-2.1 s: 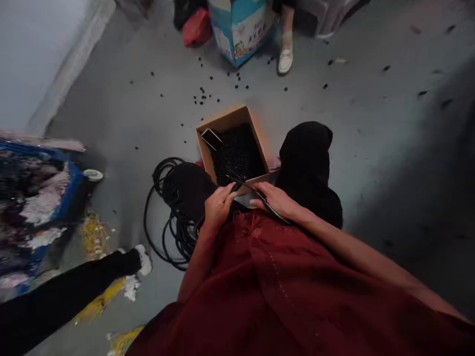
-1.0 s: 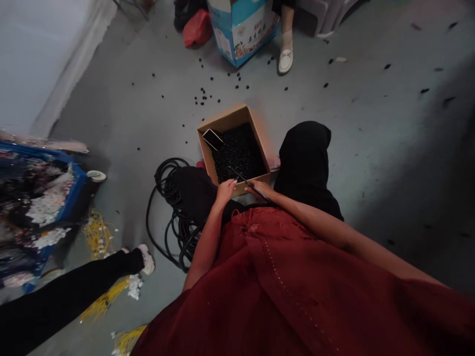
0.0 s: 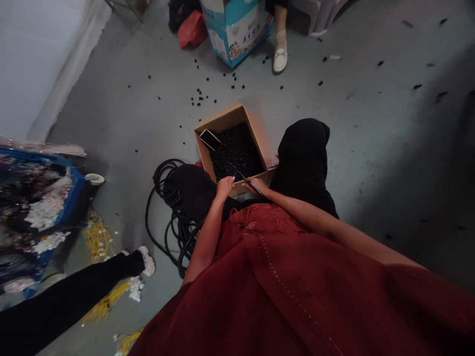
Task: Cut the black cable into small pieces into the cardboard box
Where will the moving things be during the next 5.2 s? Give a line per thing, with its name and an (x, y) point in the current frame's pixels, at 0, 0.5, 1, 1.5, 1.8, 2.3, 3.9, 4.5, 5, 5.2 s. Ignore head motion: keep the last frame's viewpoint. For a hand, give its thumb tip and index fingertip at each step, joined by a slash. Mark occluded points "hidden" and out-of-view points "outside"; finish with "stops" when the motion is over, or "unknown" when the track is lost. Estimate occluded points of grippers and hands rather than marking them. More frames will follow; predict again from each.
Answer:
black cable: (234, 178) (226, 175) (224, 176) (224, 179) (225, 179) (226, 180) (228, 179) (223, 178) (221, 182) (221, 182)
left hand: (234, 177)/(235, 186) (231, 178)/(230, 176) (229, 178)/(228, 176) (228, 178)/(229, 181) (230, 178)/(229, 184) (231, 180)/(230, 186) (232, 182)/(232, 177) (227, 176)/(228, 178) stops

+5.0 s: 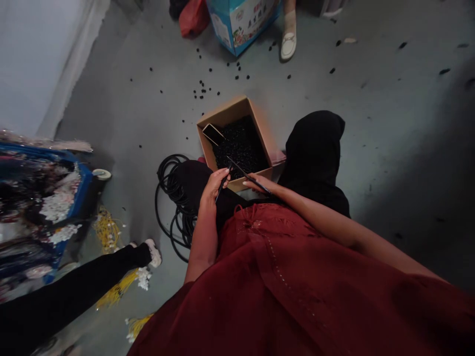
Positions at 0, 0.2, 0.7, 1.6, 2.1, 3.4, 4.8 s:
left hand: (231, 169)/(232, 170) (232, 170)/(233, 171) (234, 173)/(234, 176) (238, 177)/(239, 179) (238, 173)/(239, 178) (239, 175)/(240, 178) (239, 178)/(238, 184)
right hand: (243, 184)/(245, 182) (243, 186)/(244, 182) (243, 188)/(244, 182) (247, 187)/(247, 182) (248, 185)/(249, 181) (249, 185)/(250, 181) (255, 187)/(253, 182)

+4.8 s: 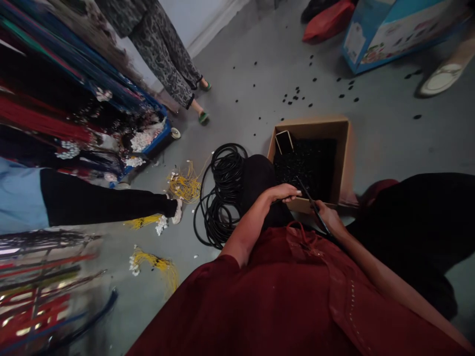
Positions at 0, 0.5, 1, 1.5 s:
large black scissors: (312, 203) (312, 202) (315, 198) (325, 194)
black cable: (292, 196) (295, 192) (292, 192) (304, 187)
left hand: (304, 194)/(299, 198) (304, 191)/(301, 196) (303, 187)/(302, 192) (310, 192)/(308, 188)
right hand: (313, 211)/(311, 205) (312, 208)/(310, 202) (308, 202)/(311, 203) (314, 193)/(314, 200)

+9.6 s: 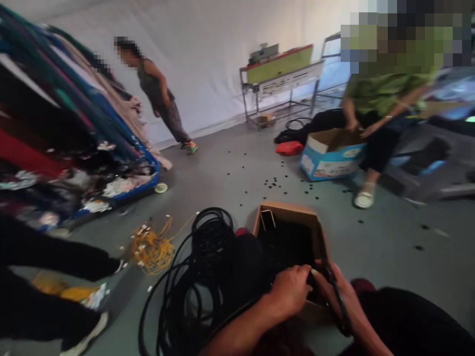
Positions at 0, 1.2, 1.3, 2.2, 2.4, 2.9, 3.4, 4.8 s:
large black scissors: (332, 282) (318, 222) (316, 217) (312, 221) (314, 222) (313, 223) (311, 223) (327, 209)
black cable: (310, 274) (296, 206) (296, 205) (302, 209) (303, 209) (302, 211) (301, 211) (309, 217)
left hand: (309, 286)/(308, 269) (298, 205)/(299, 206) (298, 205)/(299, 205) unknown
right hand: (313, 267)/(314, 259) (310, 224)/(313, 219) (310, 221)/(313, 215) (302, 226)/(308, 219) (304, 226)/(309, 221) (304, 225)/(308, 222) (309, 226)/(309, 225) (317, 215)/(320, 211)

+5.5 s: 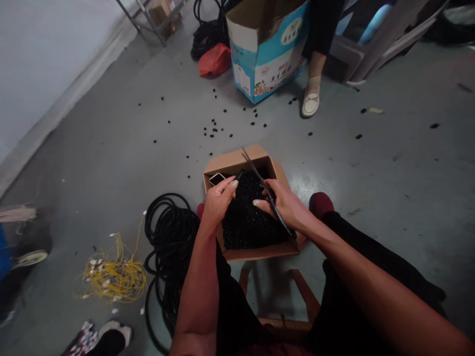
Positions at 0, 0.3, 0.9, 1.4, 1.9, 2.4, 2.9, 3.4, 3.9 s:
large black scissors: (266, 189) (260, 194) (260, 197) (260, 200) (257, 213) (254, 219) (276, 184) (281, 175) (283, 177)
black cable: (237, 177) (235, 178) (238, 183) (240, 184) (241, 197) (241, 203) (249, 193) (257, 195) (247, 179)
left hand: (236, 182)/(238, 177) (234, 184)/(236, 176) (238, 186)/(241, 179) (238, 187)/(241, 180) (239, 200)/(243, 200) (240, 205)/(241, 209) (248, 198)/(252, 186) (262, 203)/(261, 196) (246, 186)/(248, 181)
right hand: (256, 201)/(260, 187) (252, 209)/(255, 194) (248, 212)/(255, 197) (253, 206)/(257, 203) (254, 222)/(256, 221) (249, 227)/(254, 230) (260, 198)/(265, 188) (267, 193)/(270, 179) (269, 184)/(272, 177)

